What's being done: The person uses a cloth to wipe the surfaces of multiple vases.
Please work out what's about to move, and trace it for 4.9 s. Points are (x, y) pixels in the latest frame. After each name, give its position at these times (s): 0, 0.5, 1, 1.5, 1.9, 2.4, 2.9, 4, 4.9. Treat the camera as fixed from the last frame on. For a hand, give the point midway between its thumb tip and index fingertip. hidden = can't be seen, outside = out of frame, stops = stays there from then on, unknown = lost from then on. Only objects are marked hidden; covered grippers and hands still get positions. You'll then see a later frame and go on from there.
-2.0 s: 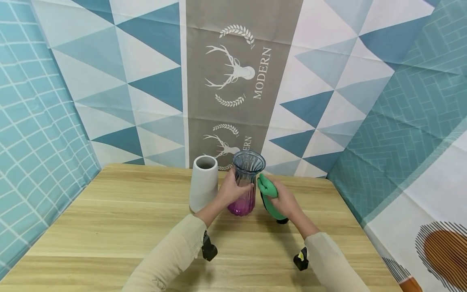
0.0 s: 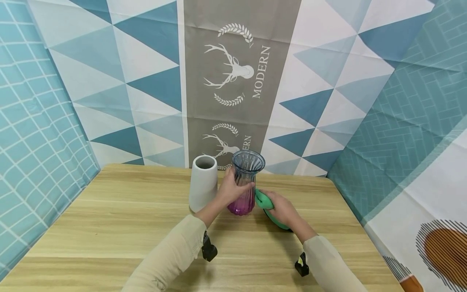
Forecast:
green cleaning cloth: (268, 206) (269, 196) (269, 192) (267, 196) (267, 203) (267, 202) (269, 191) (266, 201) (269, 199)
right hand: (259, 200) (261, 187) (261, 180) (259, 187) (259, 195) (260, 194) (262, 178) (258, 193) (262, 190)

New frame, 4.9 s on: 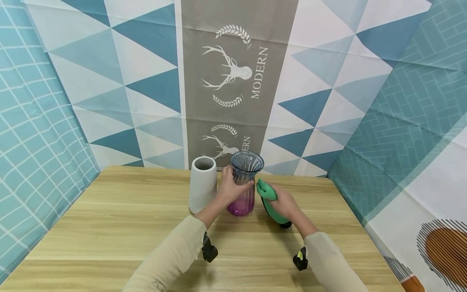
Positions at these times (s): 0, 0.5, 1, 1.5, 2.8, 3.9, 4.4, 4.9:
right hand: (261, 190) (261, 180) (259, 180) (256, 190) (261, 189) (256, 188) (257, 201) (261, 197)

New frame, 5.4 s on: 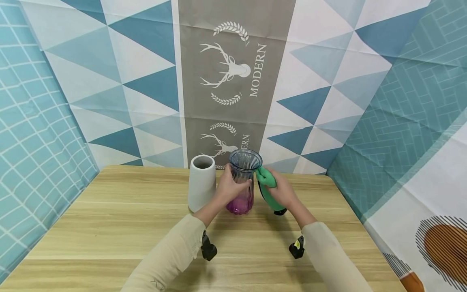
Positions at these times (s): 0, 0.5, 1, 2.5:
green cleaning cloth: (267, 189) (264, 192) (265, 200) (276, 211)
left hand: (239, 173) (240, 173) (239, 172) (233, 183)
right hand: (260, 176) (255, 180) (259, 195) (254, 214)

